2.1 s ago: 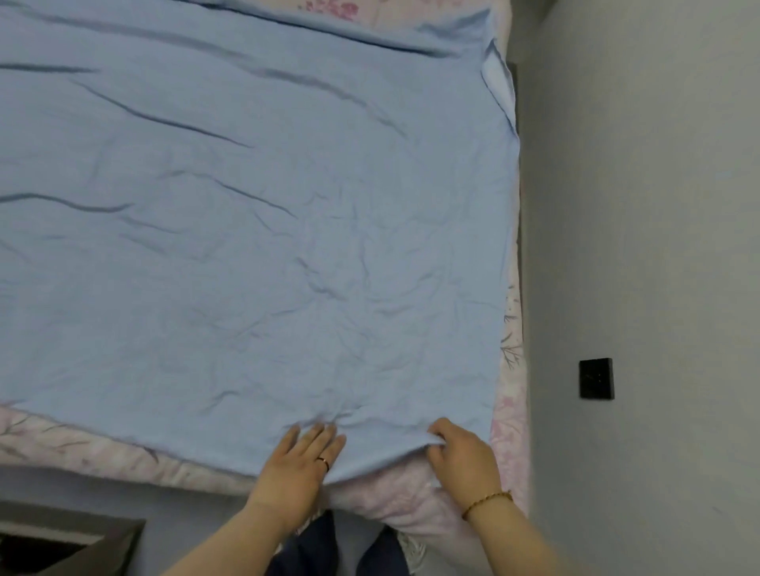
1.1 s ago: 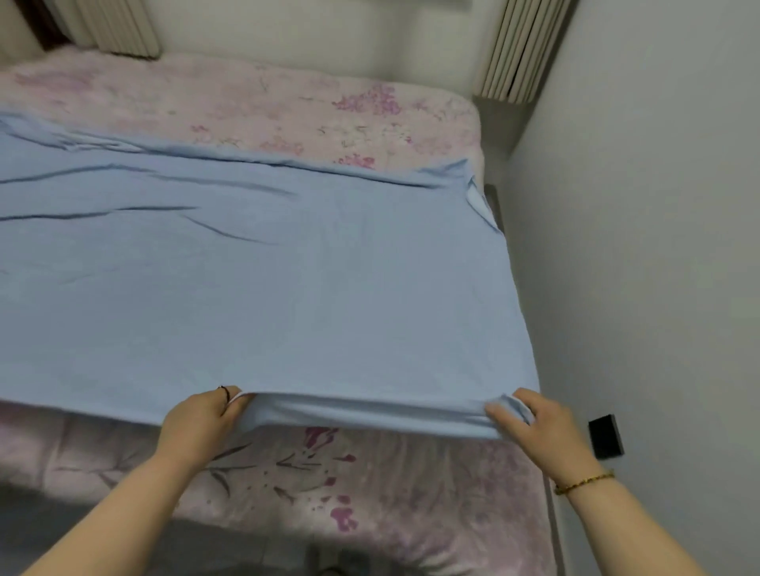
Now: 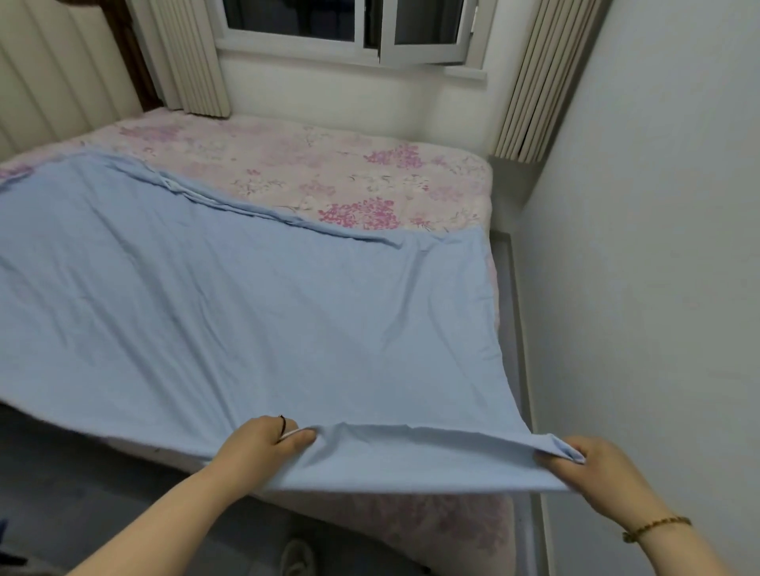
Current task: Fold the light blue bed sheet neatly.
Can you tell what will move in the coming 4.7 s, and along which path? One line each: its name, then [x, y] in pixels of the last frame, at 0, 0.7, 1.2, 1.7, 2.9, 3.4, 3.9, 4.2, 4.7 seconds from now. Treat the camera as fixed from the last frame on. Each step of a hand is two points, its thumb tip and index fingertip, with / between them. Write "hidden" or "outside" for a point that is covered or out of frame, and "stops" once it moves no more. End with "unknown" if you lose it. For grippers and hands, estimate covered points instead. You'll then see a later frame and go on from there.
light blue bed sheet: [255, 321] [306, 254] [351, 253] [371, 269] [356, 272] [348, 293] [338, 306] [313, 302] [247, 266]
left hand: [313, 423]/[278, 444] [281, 236]/[281, 246] [330, 215]/[322, 219] [352, 242]/[351, 231] [334, 317]/[352, 306] [319, 362]/[335, 350] [350, 388]/[350, 371] [316, 364]/[314, 345] [214, 310]/[208, 293]
right hand: [533, 451]/[574, 468] [484, 264]/[475, 264] [469, 245]/[465, 246] [452, 254]/[463, 241] [473, 346]/[473, 347] [489, 385]/[481, 382] [503, 414]/[534, 422] [420, 386]/[436, 366] [289, 334]/[294, 318]

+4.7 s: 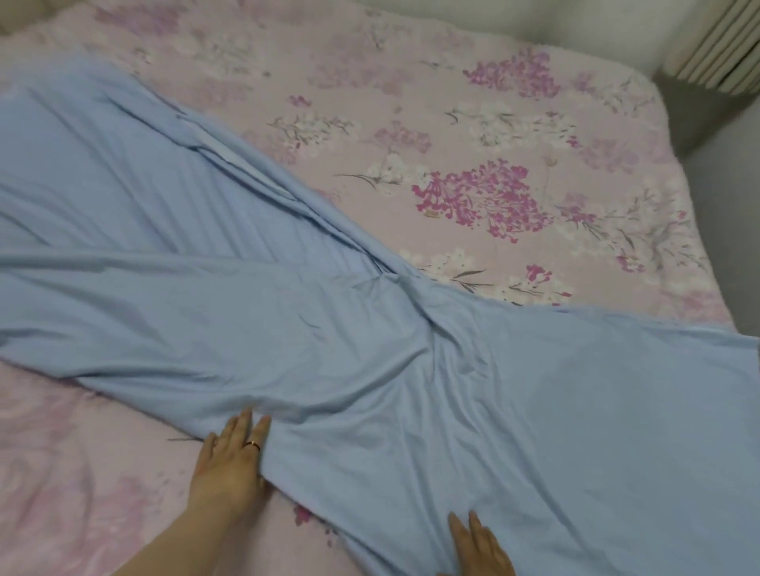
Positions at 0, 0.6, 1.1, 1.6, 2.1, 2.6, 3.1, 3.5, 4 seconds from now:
light blue bed sheet: [332, 350] [243, 319] [232, 294] [174, 281] [141, 249] [98, 227] outside outside outside
left hand: [281, 455]/[265, 400] [250, 348]/[215, 302] [243, 339]/[227, 316] [167, 328]/[184, 304] [127, 277]/[112, 241] [123, 282]/[129, 252] outside outside outside
right hand: [436, 548]/[429, 478] [295, 391]/[308, 329] [286, 357]/[299, 327] [294, 355]/[304, 328] [231, 301]/[244, 277] [157, 277]/[149, 247] [3, 266]/[35, 226] outside outside

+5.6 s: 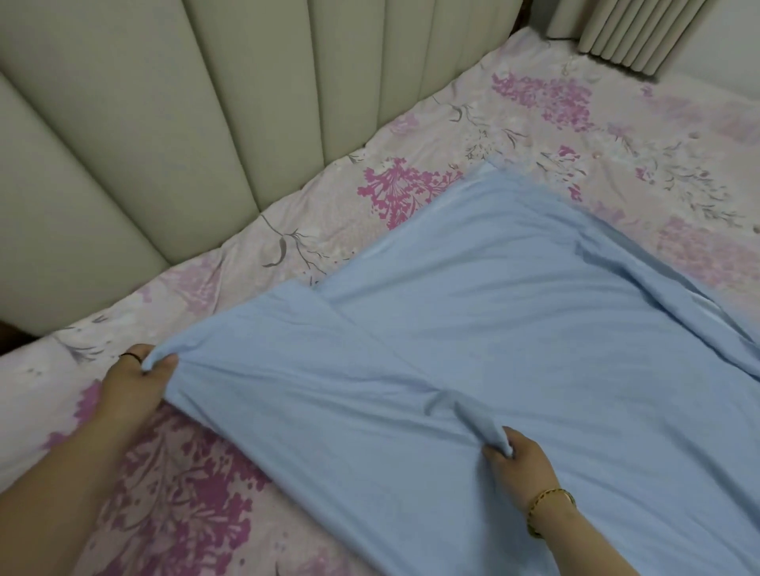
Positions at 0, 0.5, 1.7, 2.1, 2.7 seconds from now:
light blue bed sheet: [487, 380] [457, 442] [517, 352] [457, 313] [426, 286]
left hand: [168, 354]/[164, 362] [115, 452]/[91, 413] [458, 226]/[452, 194] [364, 230]/[353, 214] [354, 235]/[349, 221]
right hand: [488, 446]/[479, 450] [410, 517]/[418, 509] [671, 343]/[678, 350] [553, 282]/[555, 286] [457, 184]/[457, 188]

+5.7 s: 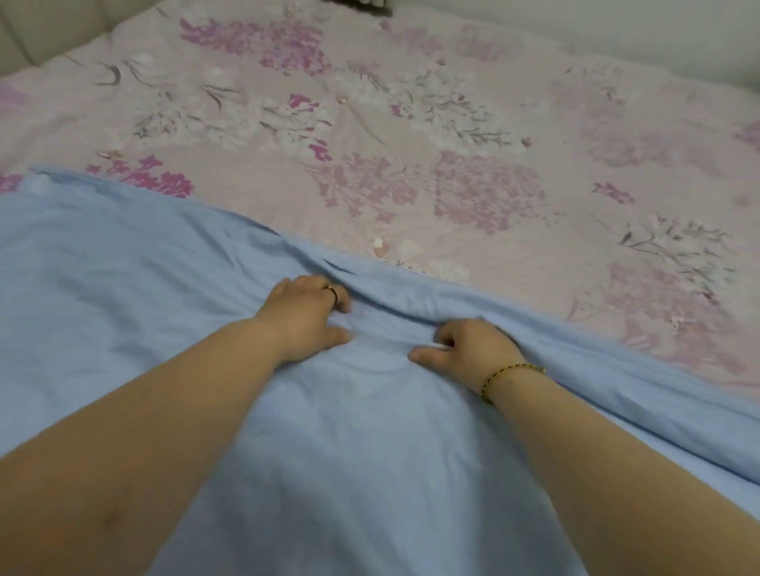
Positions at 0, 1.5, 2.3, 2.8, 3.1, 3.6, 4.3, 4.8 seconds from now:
light blue bed sheet: [356, 410] [615, 520] [685, 539] [675, 538] [653, 519] [626, 474] [731, 558] outside
left hand: [348, 326]/[346, 312] [539, 420]/[542, 373] [619, 465]/[589, 420] [619, 463]/[592, 419] [620, 463]/[597, 419] [618, 462]/[599, 418] [639, 464]/[584, 423] [725, 470]/[723, 465]
right hand: [405, 348]/[445, 358] [656, 454]/[645, 444] outside outside outside outside outside outside

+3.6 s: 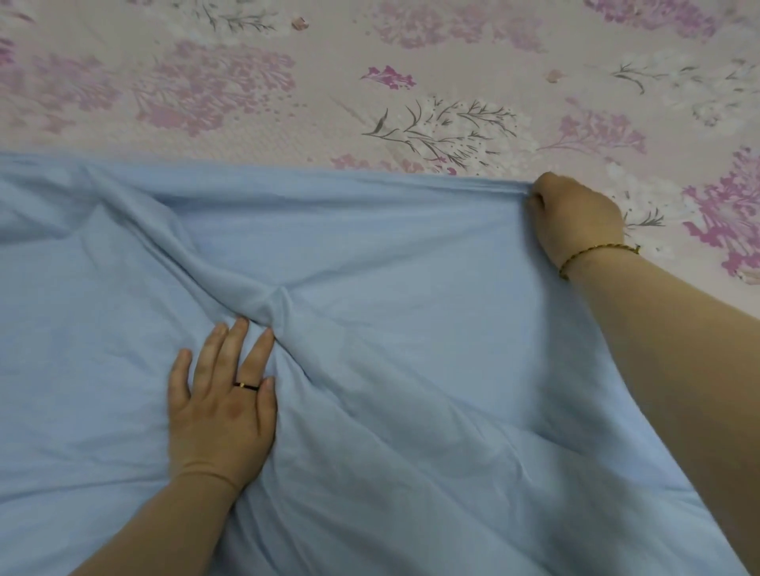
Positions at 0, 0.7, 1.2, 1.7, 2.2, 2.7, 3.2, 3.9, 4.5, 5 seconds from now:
light blue bed sheet: [362, 380] [391, 445] [461, 482] [484, 485] [496, 414] [518, 430] [557, 510] [557, 510] outside outside
left hand: [265, 368]/[263, 325] [272, 367]/[262, 333] [364, 361]/[356, 356] [388, 372]/[377, 363] [407, 283]/[395, 244] [412, 291]/[400, 246] [552, 510]/[490, 456] [555, 515]/[480, 459] outside outside
right hand: [545, 190]/[545, 192] [505, 529]/[509, 477] [648, 460]/[677, 501] [721, 440]/outside [716, 322]/[706, 345] [678, 399]/[693, 355] [713, 524]/[704, 495] [715, 534]/[713, 486] outside/[721, 507] outside

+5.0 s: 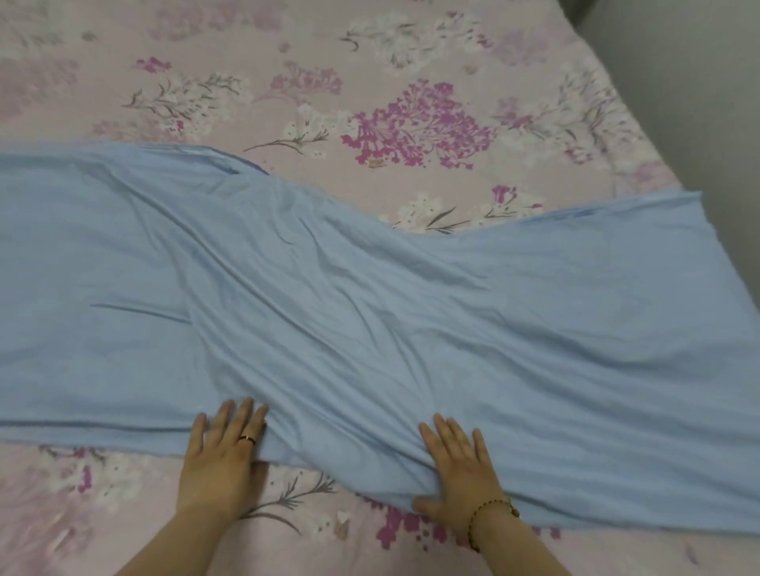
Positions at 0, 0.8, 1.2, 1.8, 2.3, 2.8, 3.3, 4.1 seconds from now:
light blue bed sheet: [344, 333] [340, 345] [359, 344] [349, 306] [353, 300] stops
left hand: [258, 464]/[257, 413] [263, 503]/[262, 485] [318, 321]/[305, 312] [318, 295]/[304, 275] [319, 287]/[305, 269] [319, 294]/[303, 275] [320, 284]/[305, 269] [320, 279]/[305, 270]
right hand: [400, 517]/[420, 433] [446, 551]/[424, 508] [426, 342]/[431, 356] [402, 238]/[411, 238] [421, 228]/[426, 236] [416, 223]/[434, 232] [420, 213]/[430, 218] [439, 198]/[449, 205]

